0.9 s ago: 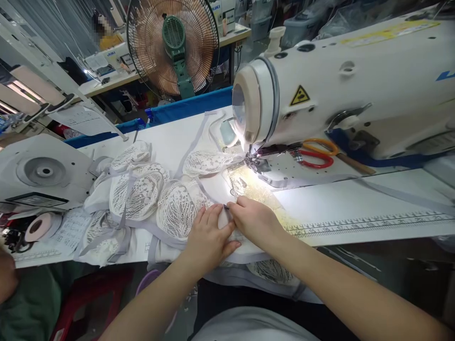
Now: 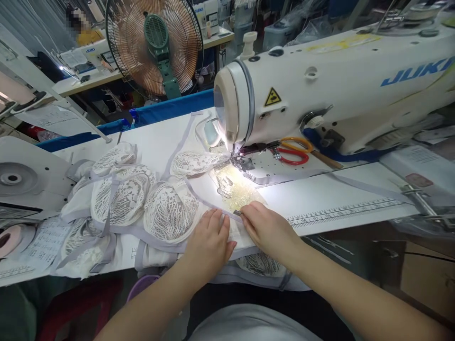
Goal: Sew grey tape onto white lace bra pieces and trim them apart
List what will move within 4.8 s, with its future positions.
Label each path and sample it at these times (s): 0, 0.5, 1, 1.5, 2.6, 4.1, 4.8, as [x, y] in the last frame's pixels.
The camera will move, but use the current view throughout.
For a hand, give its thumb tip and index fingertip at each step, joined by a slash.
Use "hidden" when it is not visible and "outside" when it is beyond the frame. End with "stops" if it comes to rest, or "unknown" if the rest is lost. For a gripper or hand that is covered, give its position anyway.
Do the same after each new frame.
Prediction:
white lace bra piece: [168, 212] [169, 211] [170, 212] [171, 211] [177, 210] [183, 210] [183, 209]
small dark blade: [237, 213] [231, 214] [255, 220] [243, 218] [255, 222] [272, 228] [286, 227]
short grey tape strip: [213, 206] [212, 206] [230, 214] [222, 210] [229, 213] [237, 214] [244, 218]
left hand: [233, 242]/[230, 219] [237, 255]/[238, 226] [243, 255]/[242, 224] [252, 263]/[253, 232] [267, 265]/[268, 237] [272, 265]/[274, 233] [268, 263]/[274, 233]
right hand: [245, 217]/[242, 221] [242, 221]/[238, 224] [264, 225]/[259, 228] [256, 226]/[250, 227] [271, 232]/[263, 231] [288, 234]/[277, 233] [300, 234]/[292, 235]

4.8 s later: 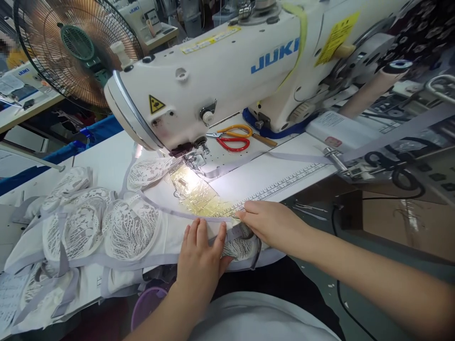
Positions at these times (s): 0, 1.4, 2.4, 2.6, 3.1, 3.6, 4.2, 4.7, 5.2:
white lace bra piece: [132, 227] [125, 234] [140, 247] [138, 239] [137, 242] [138, 240] [142, 244] [153, 237] [161, 221]
small dark blade: [235, 216] [209, 223] hidden hidden hidden hidden hidden hidden hidden
short grey tape strip: [199, 218] [188, 220] [183, 220] [179, 207] [210, 189] [323, 265] hidden hidden hidden
left hand: [227, 253]/[225, 224] [226, 262]/[215, 232] [211, 288]/[210, 262] [181, 239]/[182, 223] [182, 237]/[183, 216] [182, 241]/[185, 220] [101, 230]/[97, 217] [62, 239]/[67, 236] [25, 161]/[21, 150]
right hand: [245, 219]/[242, 222] [214, 225]/[220, 226] [200, 223]/[203, 219] [193, 220]/[195, 222] [263, 174]/[264, 178] [323, 255]/[335, 267] [182, 233]/[176, 221] [190, 212]/[186, 214] [203, 203]/[199, 204]

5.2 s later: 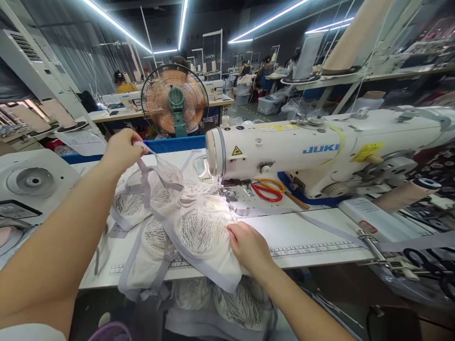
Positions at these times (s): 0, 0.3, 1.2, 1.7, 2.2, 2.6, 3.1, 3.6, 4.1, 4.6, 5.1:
white lace bra piece: [196, 230] [198, 234] [203, 237] [204, 240] [203, 242] [203, 240] [204, 239] [207, 240] stops
left hand: [139, 150]/[139, 143] [203, 207]/[205, 210] [224, 220]/[223, 206] [224, 225]/[222, 210] [224, 228]/[222, 208] [223, 226]/[221, 209] [224, 221]/[224, 204] [226, 217]/[224, 203] [226, 214]/[224, 207] stops
right hand: [233, 232]/[226, 232] [231, 233]/[227, 234] [233, 229]/[227, 226] [231, 224]/[230, 220] [233, 226]/[228, 211] [231, 226]/[225, 208] [232, 227]/[225, 209] [235, 225]/[227, 211] [233, 222]/[227, 210] stops

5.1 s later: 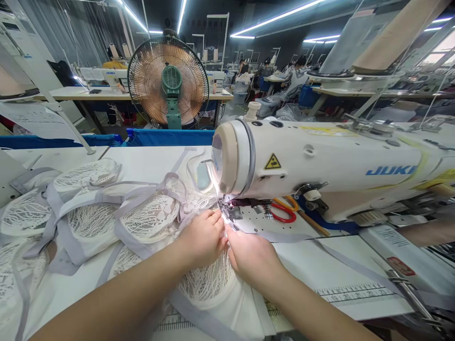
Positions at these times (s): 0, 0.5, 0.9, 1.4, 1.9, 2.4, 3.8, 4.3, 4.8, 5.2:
white lace bra piece: [203, 277] [201, 273] [202, 270] [210, 286] [218, 261] [222, 266] [217, 252] [211, 256] [202, 242] [199, 235]
wooden-handled awl: [316, 225] [316, 225] [316, 225] [304, 218] [316, 232] [238, 240] [303, 233] [307, 230] [310, 228] [310, 228]
long grey tape: [350, 263] [350, 263] [350, 263] [350, 263] [350, 263] [350, 263] [350, 263] [350, 263] [344, 273] [347, 270]
left hand: [227, 237]/[224, 223] [225, 235]/[224, 222] [214, 234]/[220, 225] [228, 268]/[225, 232] [225, 284]/[218, 234] [222, 287]/[218, 233] [219, 269]/[213, 222] [198, 282]/[200, 245] [156, 239]/[178, 227] [157, 226]/[178, 218]
right hand: [235, 246]/[226, 226] [237, 245]/[227, 223] [238, 246]/[228, 225] [305, 228]/[301, 227] [323, 238]/[331, 248] [241, 261]/[234, 240] [312, 254]/[295, 230] [297, 242]/[285, 231] [247, 261]/[228, 249] [246, 260]/[228, 249]

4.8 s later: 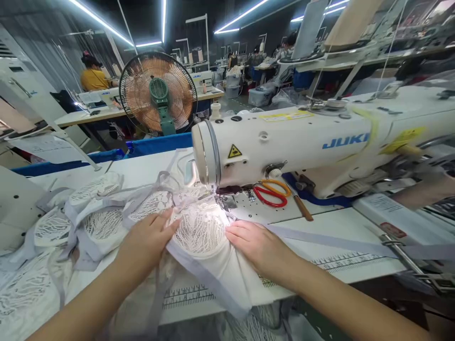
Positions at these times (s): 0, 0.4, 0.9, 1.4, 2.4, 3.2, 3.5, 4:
white lace bra piece: [199, 232] [197, 227] [195, 217] [194, 210] [195, 197] [189, 199] [189, 194] [188, 190]
long grey tape: [320, 240] [322, 237] [319, 236] [317, 234] [316, 233] [309, 239] stops
left hand: [159, 234]/[177, 222] [158, 222]/[178, 214] [160, 213]/[177, 209] [163, 204]/[179, 202] [164, 190]/[177, 186] [223, 254]/[220, 224] [217, 244]/[217, 217] [211, 233]/[215, 211]
right hand: [240, 243]/[223, 235] [240, 242]/[223, 235] [236, 237]/[223, 232] [235, 232]/[226, 233] [239, 236]/[226, 235] [259, 276]/[237, 270] [258, 274]/[235, 268] [257, 269]/[235, 264]

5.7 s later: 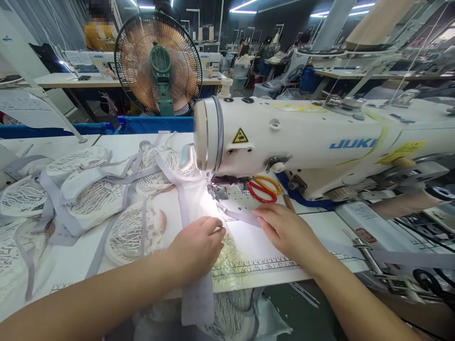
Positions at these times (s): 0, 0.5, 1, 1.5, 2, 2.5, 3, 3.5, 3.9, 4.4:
red and orange scissors: [262, 188] [258, 187] [261, 204] [264, 228] [266, 227] [276, 212] [263, 195] stops
long grey tape: [249, 218] [244, 217] [244, 217] [244, 217] [244, 217] [244, 217] [244, 217] [298, 236] [296, 234] [294, 231]
left hand: [221, 245]/[225, 241] [210, 249]/[224, 241] [210, 252]/[224, 245] [210, 255]/[224, 247] [210, 254]/[224, 246] [209, 255]/[223, 248] [217, 286]/[218, 248] [208, 274]/[217, 241] [202, 255]/[211, 230] [198, 240]/[207, 221]
right hand: [263, 215]/[253, 212] [267, 191]/[266, 190] unknown

